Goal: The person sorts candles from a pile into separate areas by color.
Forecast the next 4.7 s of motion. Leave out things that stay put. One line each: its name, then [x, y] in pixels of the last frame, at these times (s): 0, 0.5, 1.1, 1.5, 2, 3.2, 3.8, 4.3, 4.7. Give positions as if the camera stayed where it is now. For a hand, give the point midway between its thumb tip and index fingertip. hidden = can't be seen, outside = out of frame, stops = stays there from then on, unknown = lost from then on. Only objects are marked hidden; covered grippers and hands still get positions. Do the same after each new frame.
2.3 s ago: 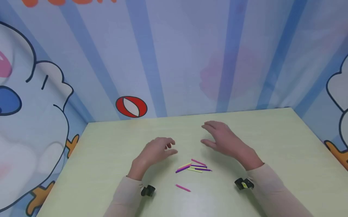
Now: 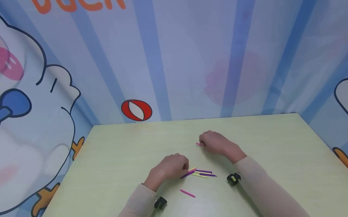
pink candle: [200, 144] [200, 138] [198, 135] [196, 133] [194, 133] [196, 134] stops
right hand: [201, 143] [200, 137] [198, 134] [196, 132] [195, 131] [194, 133] [194, 132] [196, 137] [199, 143]

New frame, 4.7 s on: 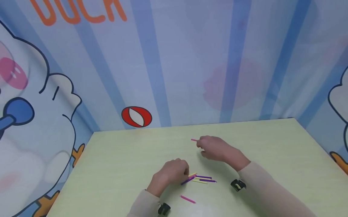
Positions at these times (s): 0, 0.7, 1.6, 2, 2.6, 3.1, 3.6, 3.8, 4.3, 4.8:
purple candle: [203, 177] [203, 177] [203, 177] [201, 177] [200, 177] [205, 170] [214, 167] [218, 166] [229, 165] [235, 165]
right hand: [198, 148] [199, 162] [202, 171] [202, 173] [201, 172] [206, 165] [213, 164] [218, 163] [227, 163] [232, 163]

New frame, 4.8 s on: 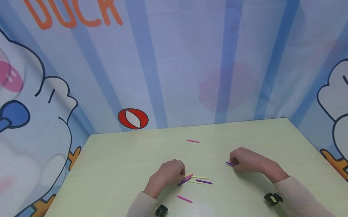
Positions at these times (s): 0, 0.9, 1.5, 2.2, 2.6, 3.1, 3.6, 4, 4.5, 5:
right hand: [228, 162] [229, 164] [229, 163] [217, 157] [209, 160] [202, 167] [199, 173] [201, 175] stops

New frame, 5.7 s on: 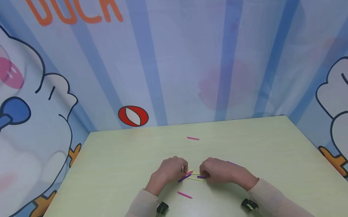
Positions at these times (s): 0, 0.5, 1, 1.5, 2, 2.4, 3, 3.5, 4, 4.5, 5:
purple candle: [202, 177] [205, 176] [211, 171] [220, 165] [227, 162] [229, 162] [233, 161] [235, 161] stops
right hand: [203, 172] [206, 171] [212, 167] [220, 162] [226, 160] [228, 160] [231, 159] [233, 159] [233, 159] [231, 159] [224, 158]

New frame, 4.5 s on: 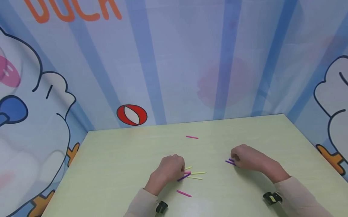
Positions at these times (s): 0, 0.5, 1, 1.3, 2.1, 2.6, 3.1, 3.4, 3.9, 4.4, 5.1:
pink candle: [188, 172] [187, 173] [187, 173] [187, 173] [187, 173] [187, 173] [188, 172] [188, 172] [189, 166] [190, 157] [191, 147]
left hand: [182, 168] [182, 169] [182, 169] [182, 168] [182, 169] [182, 169] [183, 169] [183, 170] [183, 162] [184, 154] [185, 144]
right hand: [230, 157] [223, 156] [216, 159] [211, 161] [200, 166] [197, 169] [196, 169] [197, 170] stops

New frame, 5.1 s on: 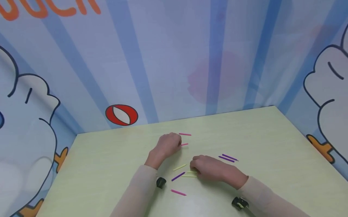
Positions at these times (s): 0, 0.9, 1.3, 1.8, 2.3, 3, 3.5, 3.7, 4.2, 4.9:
pink candle: [184, 145] [184, 137] stops
left hand: [178, 143] [178, 136] [178, 135] [178, 135] [178, 134] [178, 134] [178, 137] [177, 142] [179, 153] [180, 164]

